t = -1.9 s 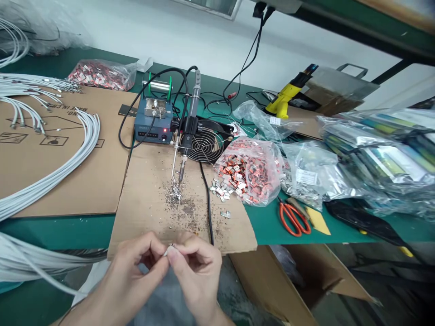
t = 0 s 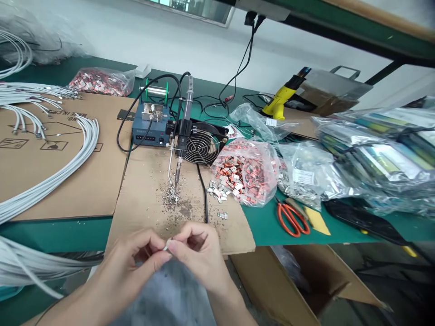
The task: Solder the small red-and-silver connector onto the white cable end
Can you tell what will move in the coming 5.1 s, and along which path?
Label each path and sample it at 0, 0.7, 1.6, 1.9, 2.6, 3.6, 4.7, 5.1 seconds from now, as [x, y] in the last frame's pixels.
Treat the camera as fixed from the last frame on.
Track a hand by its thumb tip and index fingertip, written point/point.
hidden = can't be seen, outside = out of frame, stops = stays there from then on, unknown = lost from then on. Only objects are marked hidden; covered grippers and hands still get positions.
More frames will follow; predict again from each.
white cable: [167, 246] [123, 249] [120, 218] [119, 224] [172, 238] [127, 225] [133, 219] [133, 220]
small red-and-silver connector: hidden hidden [186, 193] hidden hidden [185, 199] [180, 186] [180, 186]
left hand: [169, 250]/[163, 263] [155, 226]/[139, 239] [174, 190]/[170, 200] [172, 199]/[165, 210] [178, 245]/[162, 250] [171, 190]/[165, 197] [174, 188]/[174, 196] [175, 187]/[175, 195]
right hand: [165, 245]/[177, 252] [220, 191]/[221, 189] [182, 198]/[180, 195] [185, 204]/[190, 206] [174, 238]/[174, 239] [184, 200]/[186, 195] [177, 186]/[180, 187] [179, 187]/[180, 186]

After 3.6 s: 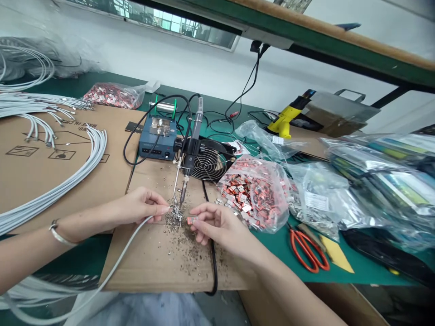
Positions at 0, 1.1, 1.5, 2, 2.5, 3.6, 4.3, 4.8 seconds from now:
white cable: [126, 246] [133, 240] [133, 241] [135, 237] [132, 243] stops
small red-and-silver connector: [190, 220] [184, 205] stops
left hand: [176, 210]/[168, 216] [178, 207]/[178, 215] stops
right hand: [188, 222]/[190, 215] [182, 205]/[184, 206] stops

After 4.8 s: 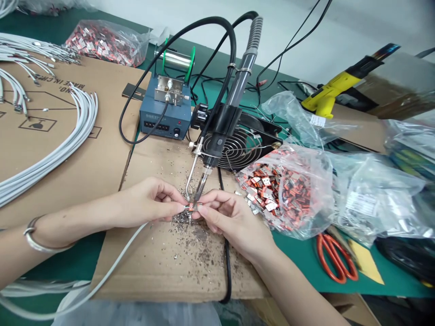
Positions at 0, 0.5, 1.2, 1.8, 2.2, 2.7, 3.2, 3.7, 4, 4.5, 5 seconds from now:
white cable: [124, 249] [126, 249] [126, 250] [128, 260] [119, 277] [121, 276] [121, 272] [119, 278] [118, 273] [115, 270] [113, 276]
small red-and-silver connector: [194, 207] [197, 209] [198, 209] [196, 214] [194, 231] [199, 216] [195, 211] [195, 231] [197, 219] [195, 209] [199, 210]
left hand: [188, 209]/[187, 216] [189, 210]/[187, 217] [190, 210]/[189, 220] [187, 223]/[184, 224] [191, 227]/[187, 237] [187, 221]/[183, 231] [187, 213]/[179, 222] [193, 225]/[186, 237] [189, 219]/[184, 228] [183, 209]/[179, 218] [183, 212]/[183, 220]
right hand: [197, 208]/[195, 204] [201, 210]/[197, 205] [202, 209]/[198, 206] [197, 214]/[195, 213] [197, 227]/[189, 222] [195, 223]/[191, 216] [195, 212]/[190, 209] [199, 227]/[188, 225] [199, 224]/[191, 217] [194, 211]/[191, 206] [199, 213]/[195, 205]

